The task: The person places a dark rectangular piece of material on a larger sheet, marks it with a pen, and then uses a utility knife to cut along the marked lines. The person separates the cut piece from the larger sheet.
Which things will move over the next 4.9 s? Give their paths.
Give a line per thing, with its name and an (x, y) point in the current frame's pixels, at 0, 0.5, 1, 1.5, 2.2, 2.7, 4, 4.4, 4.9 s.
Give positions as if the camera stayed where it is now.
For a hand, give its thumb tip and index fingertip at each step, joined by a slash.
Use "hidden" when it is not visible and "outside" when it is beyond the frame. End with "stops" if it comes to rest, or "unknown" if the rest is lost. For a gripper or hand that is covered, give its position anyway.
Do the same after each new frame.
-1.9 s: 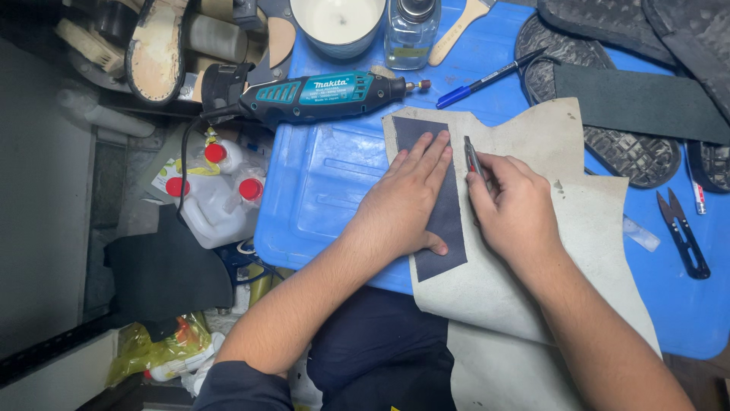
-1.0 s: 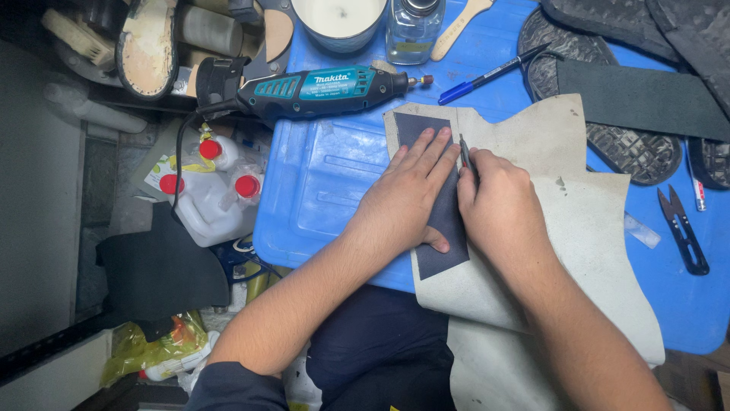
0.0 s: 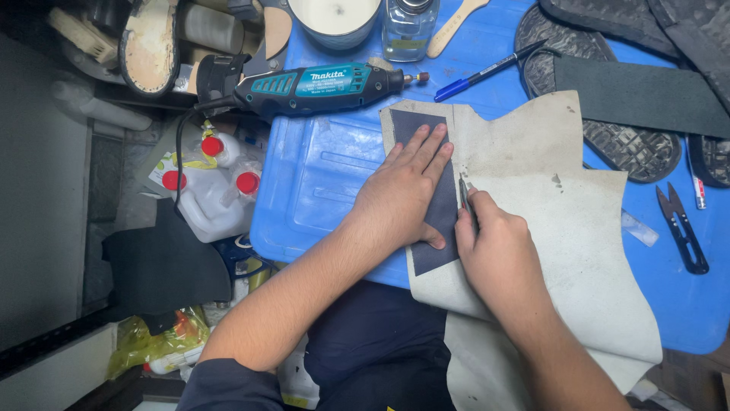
utility knife: (467, 200) (472, 228) (474, 267) (482, 296) (444, 279) (434, 278) (498, 254) (513, 261) (503, 273)
dark rectangular template piece: (436, 199) (436, 199) (436, 199) (436, 199) (436, 199) (436, 199) (436, 199) (436, 199) (444, 186)
left hand: (434, 252)/(445, 144) (434, 254)/(445, 144) (433, 257)/(446, 143) (433, 256)/(446, 143) (440, 251)/(435, 227) (417, 280)/(427, 234) (417, 279)/(428, 231) (423, 273)/(463, 237) (438, 277)/(472, 250)
right hand: (463, 211)/(467, 196) (467, 237)/(472, 222) (468, 276)/(473, 260) (474, 309)/(484, 289) (468, 288)/(445, 271) (458, 287)/(437, 269) (520, 266)/(498, 246) (509, 275)/(510, 254) (501, 279)/(497, 254)

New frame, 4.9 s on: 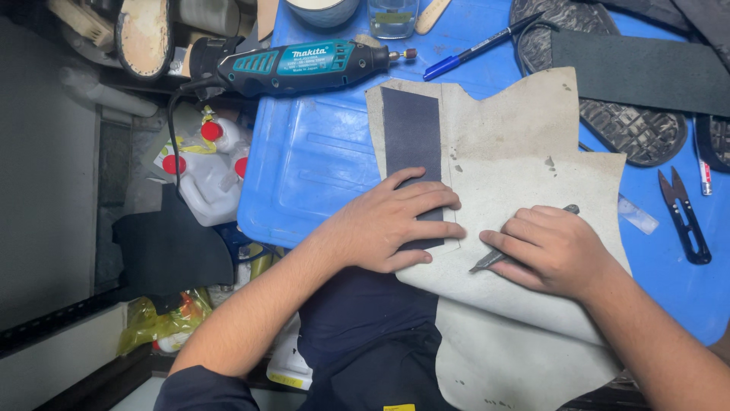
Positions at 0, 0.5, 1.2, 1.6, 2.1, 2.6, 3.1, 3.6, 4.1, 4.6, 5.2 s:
utility knife: (495, 257) (494, 257) (499, 250) (492, 166) (490, 164) (440, 131) (433, 142) (427, 136) (415, 135) (392, 127) (413, 102)
dark rectangular template piece: (413, 163) (399, 153) (385, 153) (374, 131) (337, 159) (347, 174) (332, 185) (318, 203) (305, 189) (300, 181) (323, 164)
large off-white leather sheet: (527, 231) (527, 231) (525, 239) (513, 226) (515, 218) (507, 213) stops
off-white leather strip: (414, 166) (404, 159) (399, 157) (377, 156) (358, 165) (362, 174) (350, 185) (339, 200) (322, 187) (314, 177) (330, 164)
left hand: (426, 261)/(460, 233) (403, 241)/(406, 220) (402, 259)/(392, 232) (348, 192)/(358, 176) (383, 248)/(359, 222) (361, 218)/(342, 159) (360, 221)/(344, 163) (310, 230)/(280, 207) (286, 206)/(271, 191) (282, 196)/(251, 163) (281, 193)/(262, 171)
right hand: (494, 264)/(488, 238) (492, 266)/(481, 239) (484, 247)/(486, 220) (471, 166)/(473, 127) (473, 163)/(476, 129) (421, 145)/(413, 121) (407, 163)/(415, 128) (400, 163)/(420, 128) (386, 161)/(396, 106) (378, 153)/(391, 126) (390, 128)/(400, 112)

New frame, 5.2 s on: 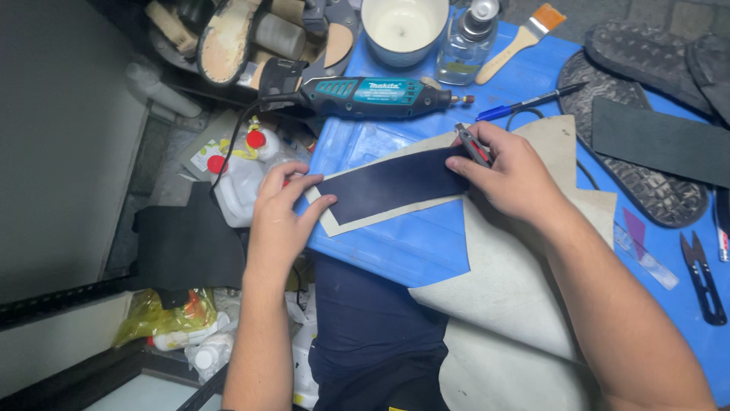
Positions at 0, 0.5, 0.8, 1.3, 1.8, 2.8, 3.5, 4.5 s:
utility knife: (474, 146) outside (545, 176) (592, 165) (633, 206) (582, 208) outside (657, 174)
dark rectangular template piece: (396, 184) (618, 246) (536, 242) (517, 227) (538, 252) (568, 300) (631, 205) (572, 269)
large off-white leather sheet: (527, 258) (527, 258) (527, 258) (527, 258) (527, 258) (541, 310) (554, 264) (594, 232)
off-white leather strip: (394, 185) (395, 175) (378, 171) stops
left hand: (333, 202)/(320, 178) (396, 207)/(388, 184) (437, 198)/(427, 155) (459, 257)/(438, 253) (435, 310)/(424, 293) (481, 339)/(518, 336) (475, 208)/(481, 174) (507, 245)/(515, 224)
right hand: (448, 164)/(459, 152) (685, 212)/(695, 184) (528, 197)/(515, 167) (571, 179)/(587, 161) (610, 215)/(605, 204) (566, 234)/(570, 229) (723, 153)/outside (599, 194)/(603, 178)

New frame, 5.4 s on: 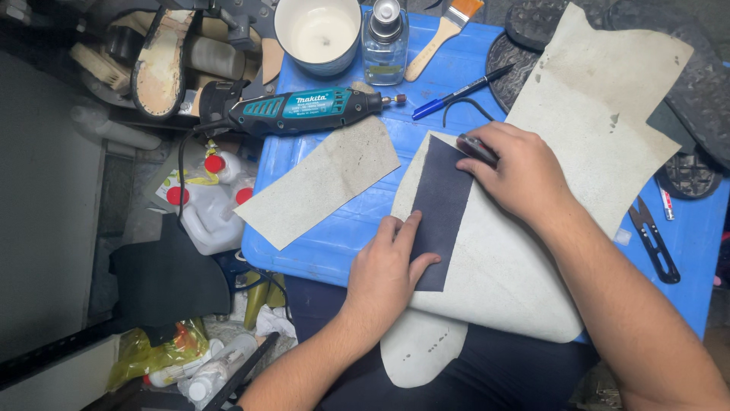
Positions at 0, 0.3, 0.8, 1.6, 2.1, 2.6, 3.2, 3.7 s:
utility knife: (479, 150) (510, 166) (519, 181) (464, 145) (463, 145) (470, 150) (503, 168) (492, 132)
left hand: (441, 262)/(415, 213) (442, 263)/(417, 214) (416, 273)/(445, 177) (407, 274)/(447, 164) (408, 272)/(446, 164) (407, 272)/(446, 164) (412, 271)/(447, 166) (453, 177)/(457, 137)
right hand: (456, 165)/(464, 141) (489, 178)/(497, 153) (509, 192)/(513, 166) (474, 157)/(472, 139) (474, 158)/(468, 138) (491, 166)/(479, 147) (520, 185)/(510, 166) (484, 146)/(486, 127)

